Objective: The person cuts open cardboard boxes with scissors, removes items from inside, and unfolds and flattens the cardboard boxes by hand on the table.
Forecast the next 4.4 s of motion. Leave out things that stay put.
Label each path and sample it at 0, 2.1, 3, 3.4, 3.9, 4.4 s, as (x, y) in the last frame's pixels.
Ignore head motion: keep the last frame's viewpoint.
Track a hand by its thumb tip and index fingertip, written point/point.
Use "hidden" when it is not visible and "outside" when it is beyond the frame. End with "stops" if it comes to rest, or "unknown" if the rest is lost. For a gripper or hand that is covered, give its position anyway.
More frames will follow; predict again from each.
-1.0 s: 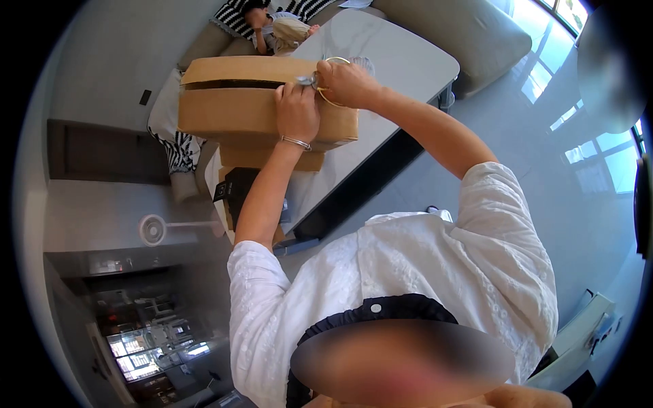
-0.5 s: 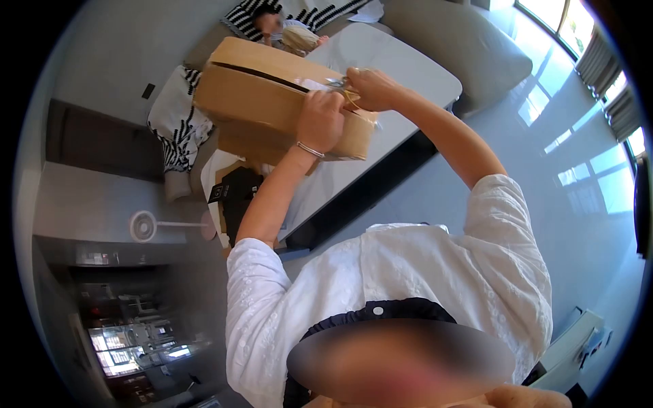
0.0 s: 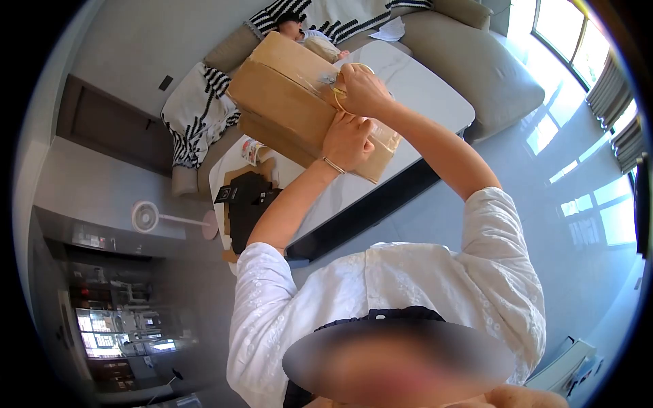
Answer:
large brown cardboard box: (308, 110) hidden (310, 111) (304, 112) (298, 108) (282, 121)
gold-handled scissors: (335, 84) hidden (374, 132) (370, 127) (391, 113) (358, 92)

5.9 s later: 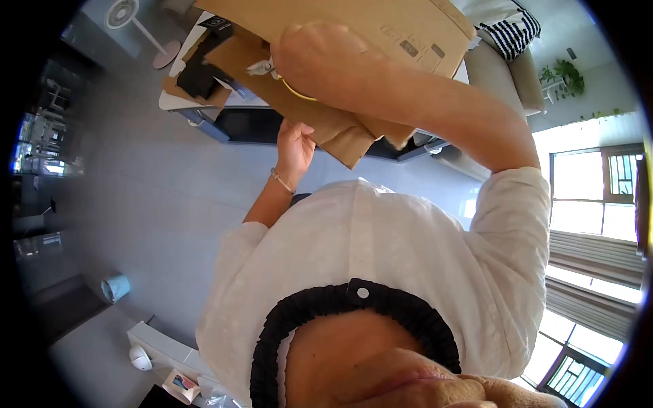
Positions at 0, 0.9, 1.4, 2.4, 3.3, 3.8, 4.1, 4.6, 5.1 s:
large brown cardboard box: (357, 51) (358, 75) (358, 79) (358, 78) (356, 81) (355, 88) (358, 95) (358, 89) (350, 98)
gold-handled scissors: (276, 71) (276, 129) (282, 141) (288, 80) (349, 41) (443, 124) (428, 115) (411, 68) (403, 109)
left hand: (305, 127)/(303, 105) (339, 161)/(338, 144) (329, 195)/(332, 183) (271, 65)/(276, 67) (337, 45)/(333, 37) (352, 67)/(362, 51) (381, 77)/(391, 65) (372, 73)/(381, 62) (346, 70)/(352, 58)
right hand: (311, 70)/(311, 63) (286, 127)/(283, 118) (291, 140)/(290, 130) (295, 80)/(292, 73) (352, 43)/(355, 42) (430, 114)/(436, 125) (416, 111)/(416, 115) (396, 68)/(405, 71) (387, 110)/(394, 112)

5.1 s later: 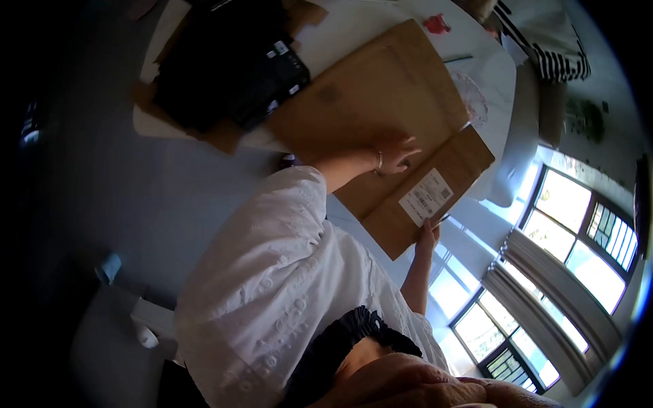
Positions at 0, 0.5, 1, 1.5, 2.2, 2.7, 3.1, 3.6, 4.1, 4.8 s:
large brown cardboard box: (383, 133) (409, 125) (421, 122) (413, 105) stops
gold-handled scissors: (440, 221) (478, 205) (491, 182) (415, 146) (314, 68) (286, 68) (305, 78) (231, 21) (222, 19) (320, 89)
small flattened black product box: (269, 86) (269, 86) (269, 86) (269, 86) (260, 82) (242, 78) (288, 48) (210, 74) (202, 74) (203, 78)
stack of flattened black and brown cardboard: (214, 66) (214, 66) (214, 66) (214, 66) (214, 66) (214, 66) (214, 66) (210, 43) (227, 51) (222, 53)
left hand: (405, 167)/(417, 149) (333, 159)/(345, 143) (360, 162)/(353, 138) (258, 148)/(243, 148) (220, 113)/(218, 117) (181, 91)/(184, 85) (154, 41)/(138, 33) (147, 36)/(152, 46) (174, 53)/(176, 44) (177, 53)/(173, 43)
right hand: (426, 219)/(430, 214) (468, 202)/(468, 199) (485, 181)/(486, 183) (412, 156)/(417, 150) (308, 77)/(317, 75) (267, 76)/(270, 81) (281, 70)/(287, 73) (230, 32)/(241, 19) (220, 28)/(233, 21) (309, 89)/(320, 97)

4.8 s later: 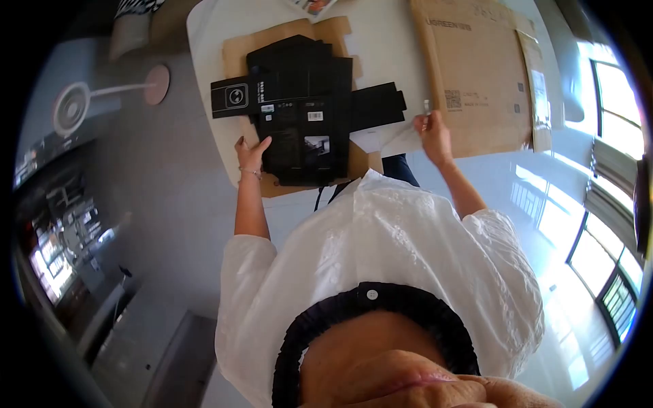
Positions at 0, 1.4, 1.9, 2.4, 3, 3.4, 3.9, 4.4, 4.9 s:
large brown cardboard box: (482, 76) (482, 76) (482, 76) (479, 78) (471, 95) (469, 133) (491, 122) (496, 109) (500, 109)
gold-handled scissors: (426, 114) (513, 136) (517, 129) (518, 127) (533, 146) (527, 192) (539, 176) (543, 160) (542, 157)
small flattened black product box: (298, 141) (310, 174) (320, 177) (339, 199) (377, 258) (403, 292) (446, 272) (482, 251) (491, 232)
stack of flattened black and brown cardboard: (298, 110) (295, 149) (304, 151) (325, 166) (358, 197) (394, 227) (435, 215) (470, 194) (478, 180)
left hand: (268, 138)/(253, 130) (305, 198)/(300, 188) (316, 202)/(315, 195) (327, 218)/(324, 209) (353, 270)/(348, 255) (381, 299)/(378, 285) (427, 276)/(427, 262) (468, 251)/(469, 240) (479, 231)/(479, 220)
right hand: (419, 118)/(430, 121) (501, 133)/(504, 140) (510, 121)/(511, 125) (513, 117)/(513, 119) (524, 137)/(523, 136) (516, 187)/(517, 182) (530, 170)/(529, 168) (536, 157)/(536, 155) (535, 152)/(535, 151)

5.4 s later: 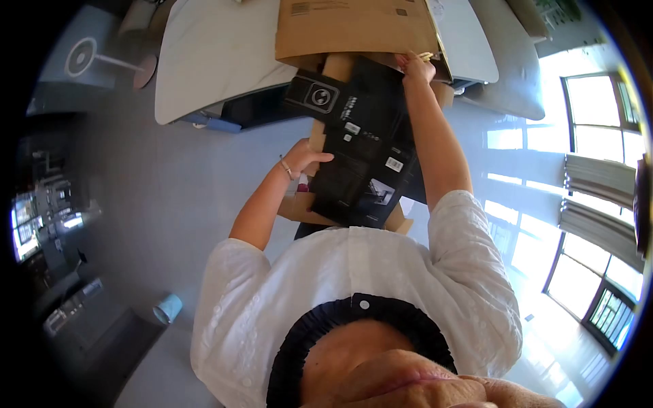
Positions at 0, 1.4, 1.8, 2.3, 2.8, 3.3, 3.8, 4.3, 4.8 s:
large brown cardboard box: (357, 27) (336, 22) (341, 18) outside stops
gold-handled scissors: (424, 57) (407, 45) (413, 55) (465, 88) (465, 68) (468, 53) (478, 70) stops
small flattened black product box: (362, 176) (333, 135) (334, 133) (332, 124) (326, 120) (323, 116) (320, 116) (308, 110) (308, 109)
stack of flattened black and brown cardboard: (359, 138) (332, 104) (341, 98) (353, 97) (351, 96) (347, 90) (346, 92) (362, 89) (361, 85)
left hand: (332, 157)/(336, 144) (306, 120)/(313, 112) (302, 110)/(309, 105) (304, 103)/(309, 95) (299, 102)/(304, 91) (302, 99)/(304, 88) (301, 98)/(303, 87) (294, 93)/(296, 83) (297, 94)/(300, 84)
right hand: (407, 49)/(409, 49) (388, 38)/(388, 39) (399, 50)/(399, 51) (450, 86)/(454, 94) (461, 68)/(463, 73) (470, 57)/(471, 58) (436, 70)/(428, 78) (429, 65)/(420, 60) (437, 57)/(419, 48)

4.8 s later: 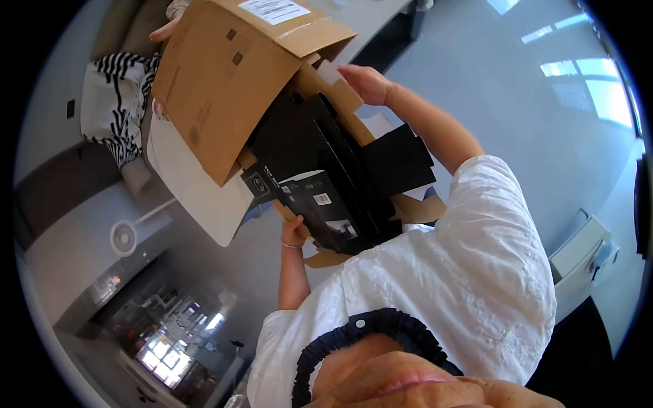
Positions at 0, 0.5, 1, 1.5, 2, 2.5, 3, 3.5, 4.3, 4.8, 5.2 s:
large brown cardboard box: (237, 73) (237, 73) (271, 106) (258, 140) (263, 135) (261, 138) (262, 143) (259, 143) (255, 180) (268, 188) (265, 181)
small flattened black product box: (321, 211) (330, 214) (339, 214) (351, 217) (358, 217) (362, 218) (364, 215) (361, 216) (374, 222) (378, 210) (389, 181)
stack of flattened black and brown cardboard: (326, 168) (322, 175) (328, 182) (337, 192) (341, 196) (340, 202) (341, 200) (341, 202) (349, 213) (341, 222) (344, 203)
left hand: (302, 217)/(300, 199) (304, 222)/(302, 205) (310, 223)/(307, 208) (316, 224)/(314, 210) (322, 224)/(319, 209) (327, 225)/(326, 210) (332, 223)/(330, 208) (331, 224)/(330, 209) (342, 227)/(340, 213) (320, 225)/(318, 216) (319, 210)/(313, 196)
right hand: (337, 68)/(321, 79) (320, 87)/(314, 78) (345, 108)/(337, 99) (352, 109)/(330, 106) (326, 121)/(298, 118) (323, 117)/(299, 116) (335, 118)/(313, 113) (328, 120)/(302, 120) (346, 151)/(319, 156) (350, 151)/(319, 158) (352, 141)/(316, 148)

